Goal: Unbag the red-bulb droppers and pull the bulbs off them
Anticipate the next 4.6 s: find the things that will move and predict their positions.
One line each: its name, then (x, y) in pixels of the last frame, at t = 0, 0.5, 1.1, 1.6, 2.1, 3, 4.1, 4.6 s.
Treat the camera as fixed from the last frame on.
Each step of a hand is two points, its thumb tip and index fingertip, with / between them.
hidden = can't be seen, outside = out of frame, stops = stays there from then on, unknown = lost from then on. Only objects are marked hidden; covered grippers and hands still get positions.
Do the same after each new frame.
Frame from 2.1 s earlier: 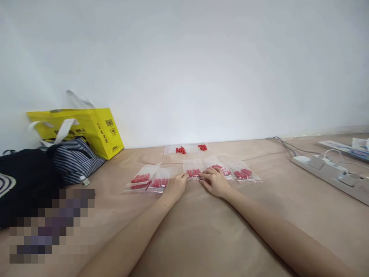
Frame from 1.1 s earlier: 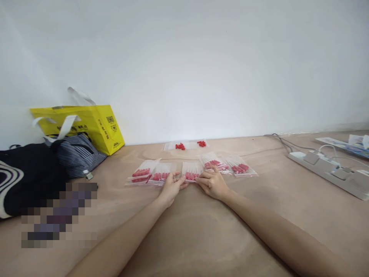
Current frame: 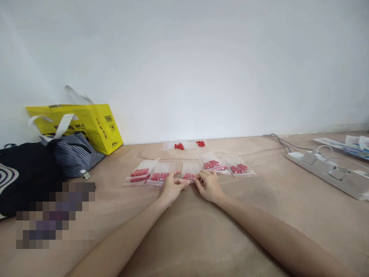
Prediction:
clear zip bag: (190, 171) (189, 172) (189, 173) (190, 177) (193, 187) (187, 191) (186, 189) (181, 191)
bunch of red-bulb droppers: hidden hidden hidden hidden hidden (190, 188) (198, 184) (211, 172)
left hand: (190, 181)/(182, 173) (188, 183)/(184, 171) (189, 185)/(185, 172) (191, 189)/(190, 181) (190, 200)/(195, 185) (183, 196)/(184, 188) (178, 195)/(180, 189) (171, 197)/(174, 191)
right hand: (194, 179)/(195, 183) (191, 181)/(192, 185) (194, 177)/(194, 182) (199, 180)/(197, 183) (209, 180)/(206, 181) (197, 195)/(194, 186) (205, 183)/(206, 177) (217, 166)/(221, 166)

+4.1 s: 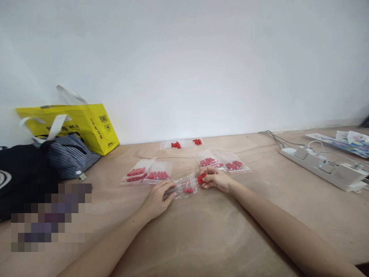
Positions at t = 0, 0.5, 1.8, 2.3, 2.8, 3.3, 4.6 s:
clear zip bag: (182, 187) (178, 189) (178, 190) (178, 192) (180, 193) (179, 192) (181, 196)
bunch of red-bulb droppers: (193, 182) (207, 169) (194, 167) stops
bunch of red-bulb droppers: (184, 191) (178, 193) (180, 193) (181, 192) (205, 176) (200, 162) (189, 169)
right hand: (201, 180)/(202, 175) (212, 164)/(216, 164) (187, 191)/(183, 187) (187, 197)/(190, 194) (211, 178)/(210, 173) (201, 165)/(202, 164) (194, 174)/(194, 175)

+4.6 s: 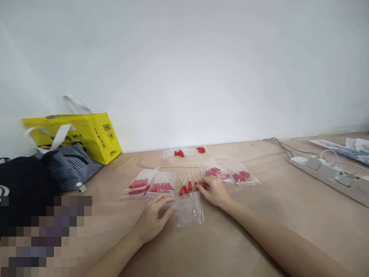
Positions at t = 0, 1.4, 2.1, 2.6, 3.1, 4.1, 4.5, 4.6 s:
clear zip bag: (186, 210) (183, 218) (182, 218) (179, 212) (189, 166) (175, 175) stops
clear zip bag: (162, 182) (162, 182) (162, 182) (163, 183) (169, 192) (176, 204) (177, 213) (179, 214)
bunch of red-bulb droppers: (184, 186) (191, 188) stops
bunch of red-bulb droppers: (195, 181) (202, 186) (205, 187) stops
left hand: (173, 206)/(177, 202) (189, 189)/(191, 184) (176, 198)/(179, 197) (160, 194)/(165, 190) (168, 207)/(170, 210) (188, 222)/(184, 230) (184, 228)/(194, 209) (186, 230)/(193, 204)
right hand: (200, 186)/(199, 187) (202, 199)/(197, 195) (204, 208)/(193, 201) (206, 200)/(200, 200) (202, 179)/(196, 170) (193, 220)/(189, 218) (197, 207)/(193, 212) (199, 206)/(195, 202)

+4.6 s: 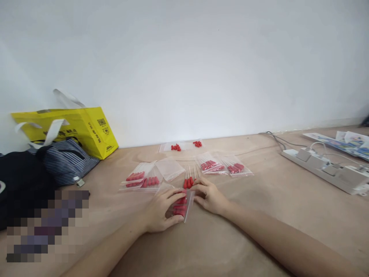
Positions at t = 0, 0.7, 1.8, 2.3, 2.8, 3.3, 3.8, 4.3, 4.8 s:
clear zip bag: (174, 204) (174, 217) (173, 213) (173, 211) (172, 212) (173, 212) (173, 211) (172, 214) (173, 214)
left hand: (181, 218)/(188, 195) (190, 206)/(197, 200) (189, 201)/(193, 204) (189, 200)/(193, 203) (188, 200)/(189, 204) (187, 199)/(189, 204) (187, 198)/(190, 203) (190, 200)/(189, 200) (192, 196)/(189, 202)
right hand: (194, 197)/(190, 193) (194, 204)/(196, 206) stops

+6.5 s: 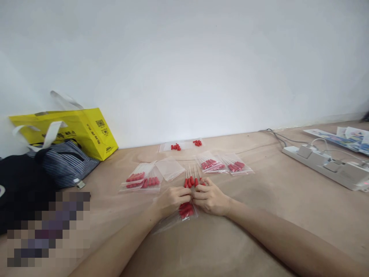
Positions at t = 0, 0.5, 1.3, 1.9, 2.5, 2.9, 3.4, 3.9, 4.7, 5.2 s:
clear zip bag: (175, 212) (175, 215) (181, 202) (184, 203) (179, 203) (179, 203) (181, 209) stops
bunch of red-bulb droppers: hidden hidden hidden (195, 202) (204, 164) (194, 174) stops
bunch of red-bulb droppers: hidden hidden hidden hidden (179, 199) (178, 200) (182, 205) (183, 207) (183, 208) (186, 207)
left hand: (190, 199)/(190, 204) (184, 198)/(191, 193) (180, 212)/(185, 189) (179, 216)/(183, 194) (172, 216)/(177, 193) (173, 215)/(178, 194) (176, 224)/(182, 197) (177, 221)/(182, 196) stops

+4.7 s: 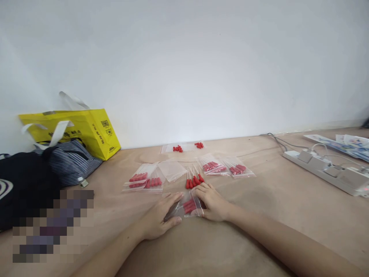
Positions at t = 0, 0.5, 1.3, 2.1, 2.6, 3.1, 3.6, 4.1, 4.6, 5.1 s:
clear zip bag: (183, 206) (183, 208) (184, 206) (184, 207) (177, 204) (165, 168) (166, 170) (158, 165) stops
bunch of red-bulb droppers: (186, 208) (190, 207) (216, 162) (204, 171) (205, 174) stops
zip bag of red-bulb droppers: (140, 177) (140, 177) (140, 177) (140, 177) (140, 177) (140, 177) (134, 176) (134, 176) (134, 176) (131, 180)
zip bag of red-bulb droppers: (155, 179) (155, 179) (155, 179) (155, 179) (155, 179) (153, 181) (152, 182) (140, 182) (146, 182) hidden
left hand: (179, 220)/(183, 195) (180, 219)/(184, 196) (178, 218)/(183, 197) (180, 205)/(185, 199) (169, 198)/(166, 199) (162, 169)/(153, 158) (156, 175)/(153, 171) (168, 175)/(168, 170) (135, 177)/(134, 179) (151, 184)/(152, 185)
right hand: (192, 216)/(191, 201) (200, 212)/(191, 205) (218, 165)/(219, 164) (205, 174)/(204, 170) (205, 177)/(205, 177) stops

